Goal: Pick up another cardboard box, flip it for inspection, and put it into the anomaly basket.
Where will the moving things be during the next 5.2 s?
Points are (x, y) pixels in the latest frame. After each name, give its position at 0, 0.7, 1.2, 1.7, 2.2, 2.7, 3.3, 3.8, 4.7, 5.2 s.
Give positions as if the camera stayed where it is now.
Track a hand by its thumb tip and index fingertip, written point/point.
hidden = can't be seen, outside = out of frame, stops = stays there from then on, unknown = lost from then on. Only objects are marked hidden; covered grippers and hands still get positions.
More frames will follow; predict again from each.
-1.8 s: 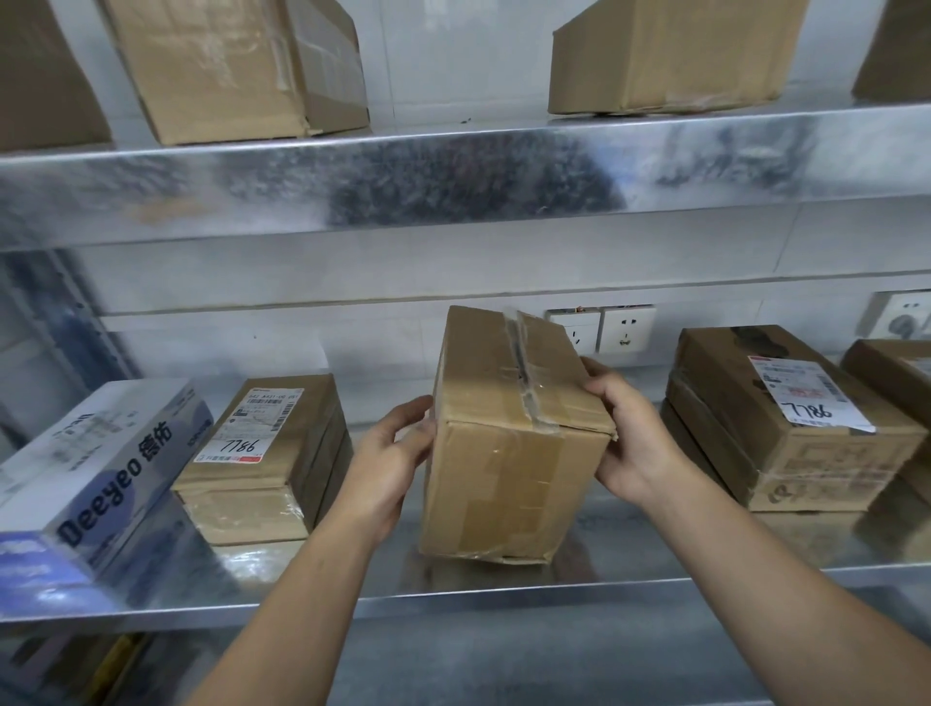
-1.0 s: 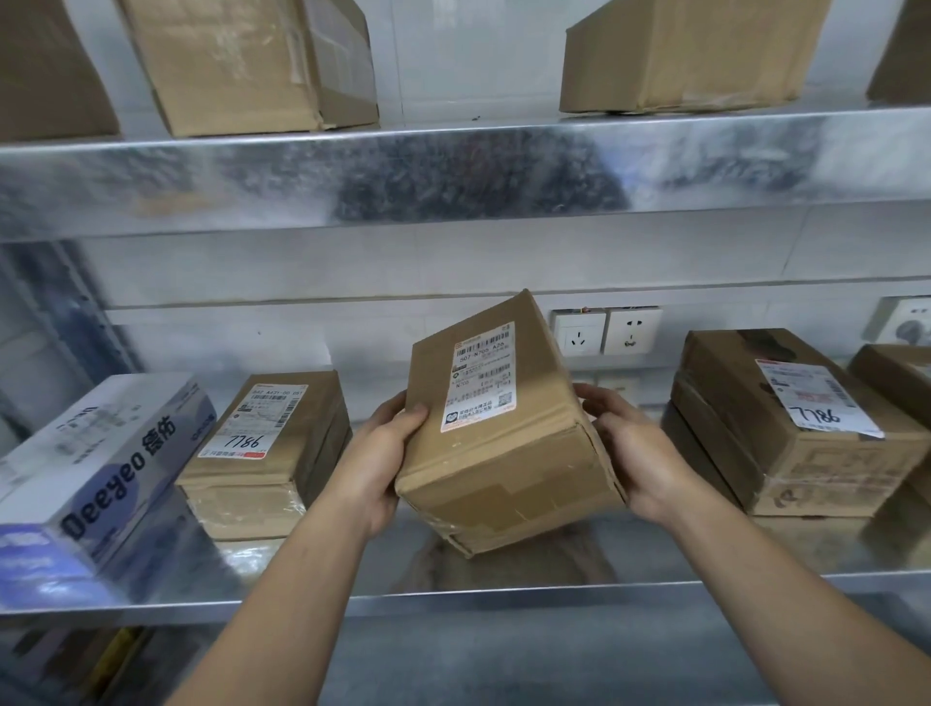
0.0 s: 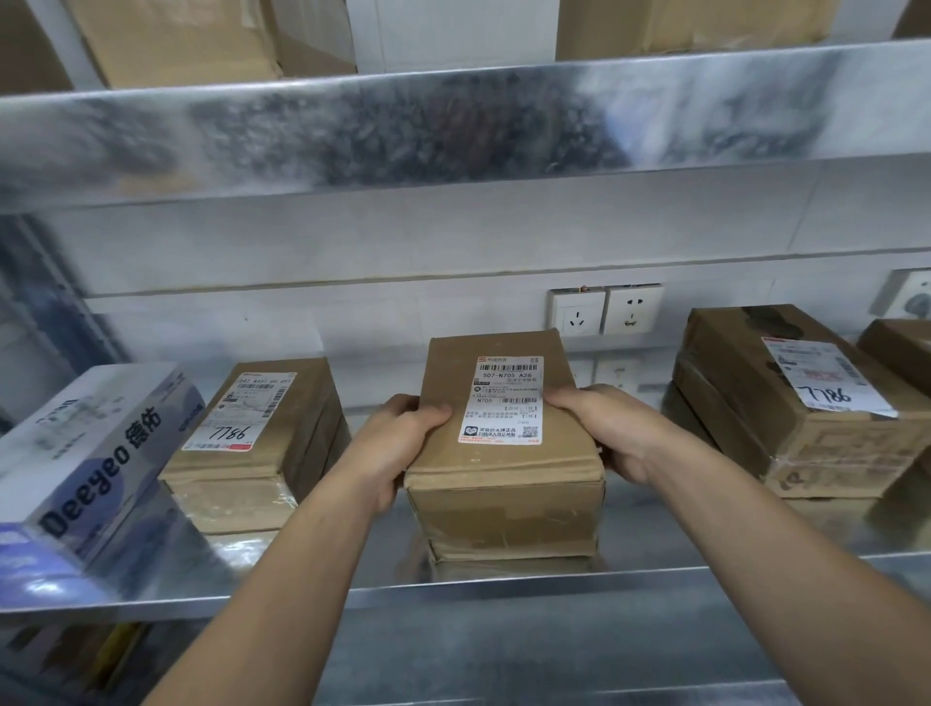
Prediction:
plain taped cardboard box with shipping label: (505, 444) (511, 442) (517, 412) (502, 422) (501, 443) (504, 443) (515, 445) (515, 445) (503, 403) (504, 422)
left hand: (449, 406)/(442, 403) (456, 403)/(448, 401) (417, 400)/(447, 422) (431, 382)/(447, 378) (454, 376)/(458, 383) (458, 378)/(458, 388) (468, 387)/(467, 386) (471, 387)/(468, 382) (395, 310)/(447, 358) (453, 358)/(455, 381)
right hand: (535, 392)/(532, 415) (542, 398)/(540, 414) (582, 384)/(557, 397) (563, 379)/(548, 382) (528, 360)/(516, 402) (525, 373)/(516, 406) (536, 392)/(528, 413) (537, 391)/(530, 409) (582, 289)/(544, 329) (535, 340)/(527, 360)

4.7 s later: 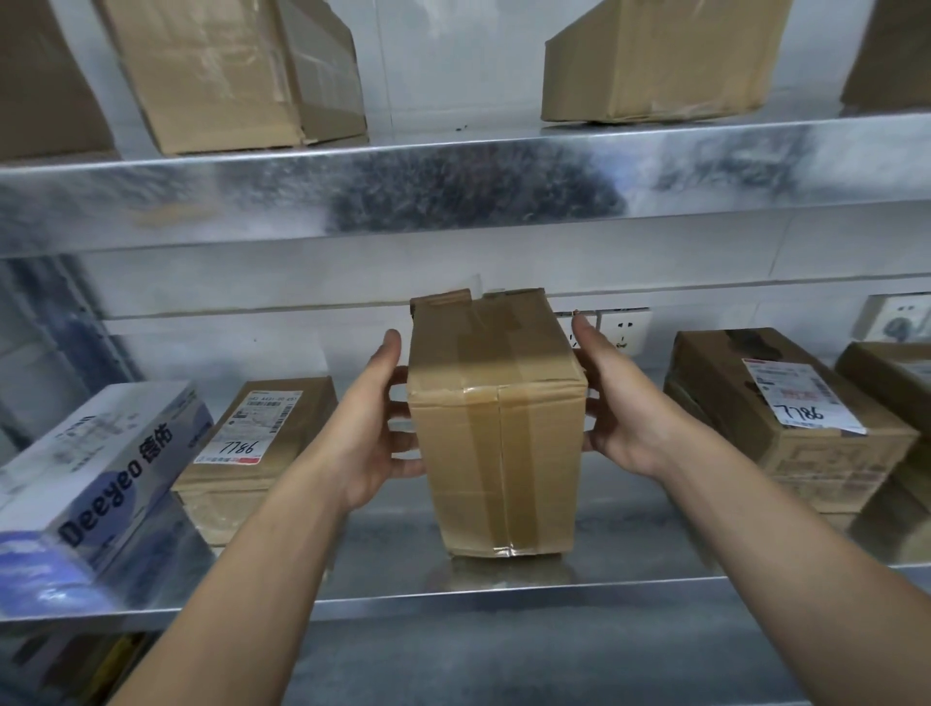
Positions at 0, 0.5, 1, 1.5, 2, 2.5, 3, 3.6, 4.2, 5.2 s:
plain taped cardboard box with shipping label: (496, 419) (496, 437) (493, 439) (498, 424) (499, 433) (492, 445) (497, 459) (509, 453) (482, 443) (494, 472)
left hand: (397, 333)/(444, 377) (449, 377)/(451, 399) (442, 395)/(453, 414) (446, 380)/(451, 387) (380, 329)/(433, 354) (438, 378)/(450, 394) (449, 427)/(446, 414) (424, 411)/(446, 421) (414, 427)/(437, 444) (450, 437)/(444, 436)
right hand: (567, 315)/(535, 351) (525, 361)/(518, 380) (519, 375)/(521, 383) (531, 362)/(531, 371) (594, 303)/(549, 340) (544, 354)/(545, 363) (527, 410)/(544, 385) (549, 407)/(560, 383) (559, 414)/(538, 401) (524, 427)/(521, 447)

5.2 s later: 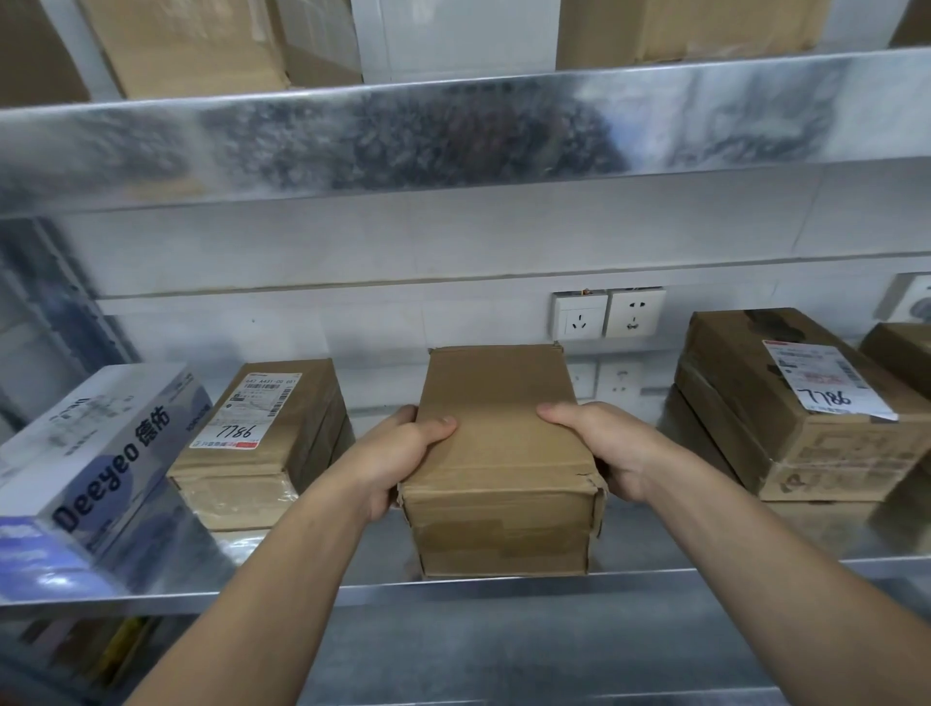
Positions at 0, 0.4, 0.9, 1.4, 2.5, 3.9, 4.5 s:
plain taped cardboard box with shipping label: (500, 457) (505, 457) (506, 419) (503, 389) (532, 412) hidden hidden
left hand: (455, 422)/(448, 420) (466, 415)/(452, 413) (385, 365)/(427, 387) (393, 367)/(423, 363) (435, 375)/(451, 362) unknown
right hand: (532, 411)/(529, 432) (539, 410)/(533, 431) (612, 333)/(582, 361) (586, 346)/(563, 350) (610, 357)/(588, 355) unknown

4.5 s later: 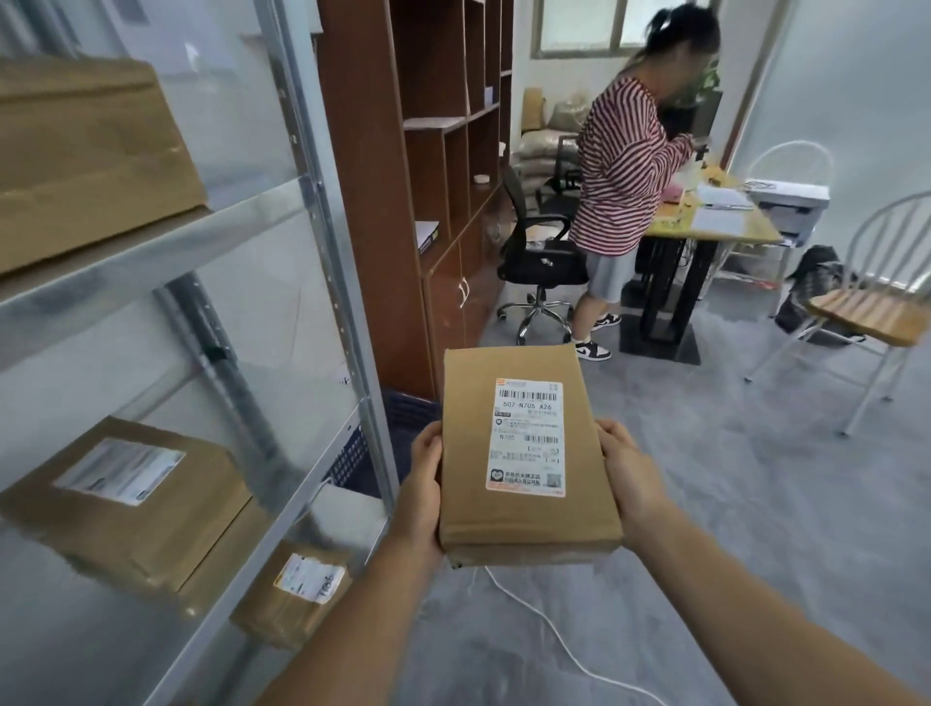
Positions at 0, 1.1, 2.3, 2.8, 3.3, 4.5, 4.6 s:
plain taped cardboard box with shipping label: (527, 451) (438, 316) (369, 444) (364, 472) (371, 498) (367, 508) (367, 508)
left hand: (434, 437)/(450, 428) (413, 308)/(416, 301) (360, 437)/(354, 437) (355, 472)/(348, 471) (352, 484)/(353, 494) (352, 421)/(358, 425) (352, 392)/(360, 395)
right hand: (581, 427)/(575, 429) (462, 271)/(457, 272) (380, 401)/(375, 403) (374, 431)/(370, 436) (376, 453)/(373, 462) (359, 400)/(362, 404) (355, 373)/(360, 376)

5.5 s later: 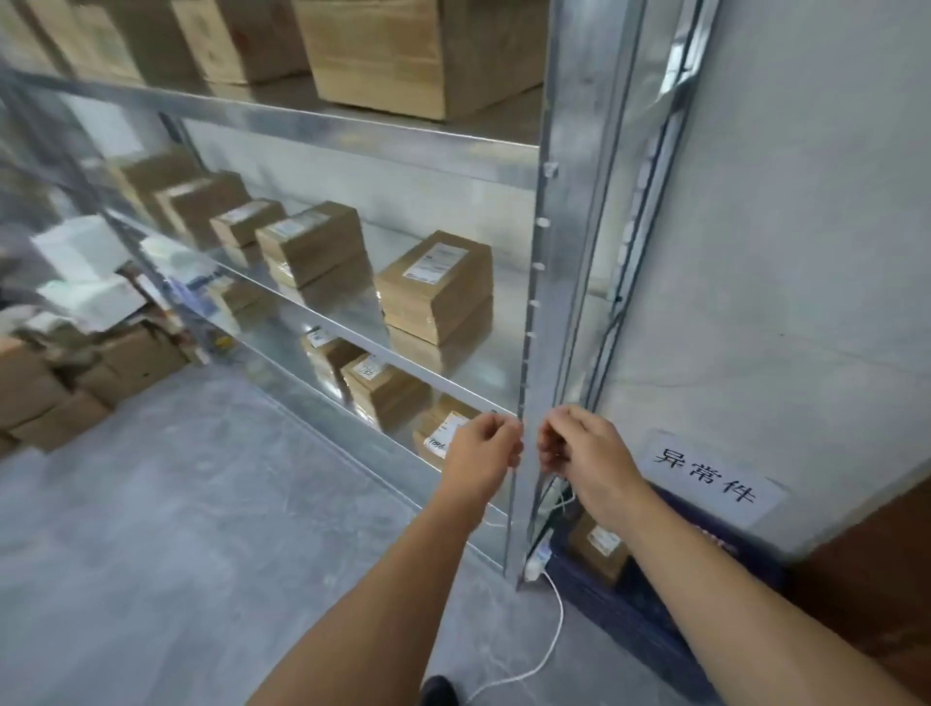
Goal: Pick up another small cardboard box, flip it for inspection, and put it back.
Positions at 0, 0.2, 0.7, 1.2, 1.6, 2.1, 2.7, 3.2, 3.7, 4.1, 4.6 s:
small printed cardboard box with 7786 label: (332, 354) (332, 354) (332, 354) (332, 354) (332, 354) (332, 354) (335, 342) (332, 345) (332, 345) (329, 335) (322, 337)
left hand: (517, 428)/(520, 444) (387, 404)/(393, 415) (224, 335)/(224, 344) (250, 307)/(246, 312) (260, 319)/(254, 322) (290, 323)/(296, 324) (318, 325)/(326, 331) (315, 331)/(321, 339) (314, 332)/(320, 340) (307, 326)/(315, 326) (305, 324)/(314, 326)
right hand: (548, 416)/(542, 436) (423, 402)/(417, 418) (263, 339)/(250, 345) (273, 317)/(261, 318) (286, 317)/(273, 315) (331, 334)/(333, 335) (346, 340)/(353, 343) (345, 344)/(346, 349) (344, 341)/(348, 346) (349, 343)/(343, 343) (340, 333)/(330, 335)

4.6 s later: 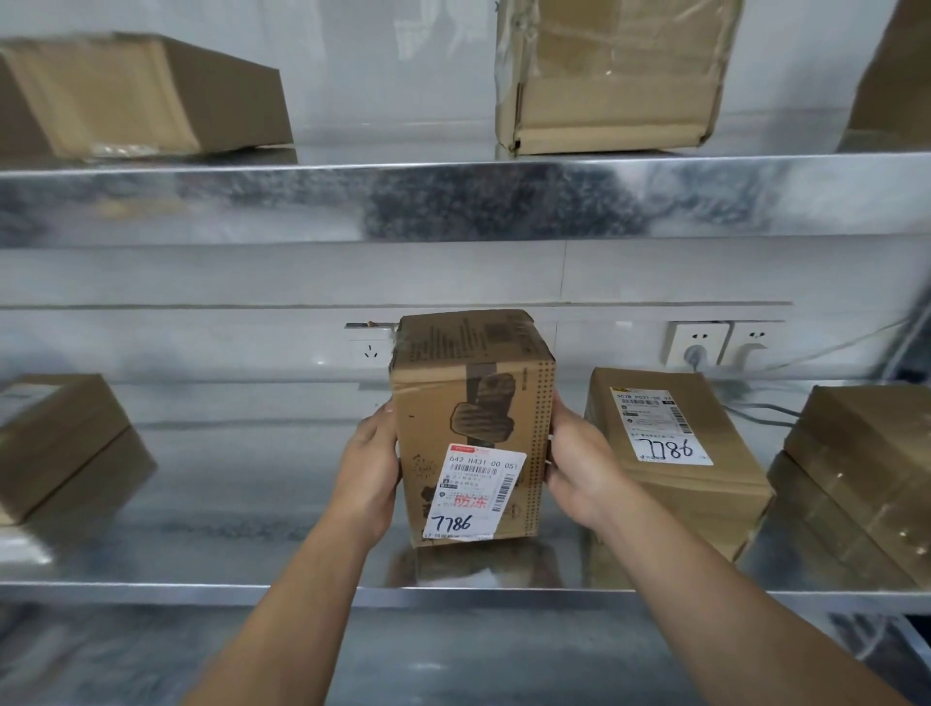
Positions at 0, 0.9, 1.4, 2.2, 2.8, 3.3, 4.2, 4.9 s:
small printed cardboard box with 7786 label: (471, 428) (473, 439) (478, 436) (464, 435) (466, 434) (471, 445) (463, 434) (448, 439)
left hand: (402, 414)/(425, 410) (411, 421)/(442, 423) (418, 419)/(447, 420) (388, 371)/(406, 381) (387, 398)/(424, 399) (392, 406)/(423, 404) (365, 405)/(381, 400) (383, 391)/(402, 385)
right hand: (540, 390)/(502, 409) (534, 402)/(499, 422) (535, 402)/(502, 420) (544, 377)/(522, 369) (525, 377)/(497, 389) (535, 391)/(508, 392) (535, 425)/(517, 409) (522, 451)/(507, 419)

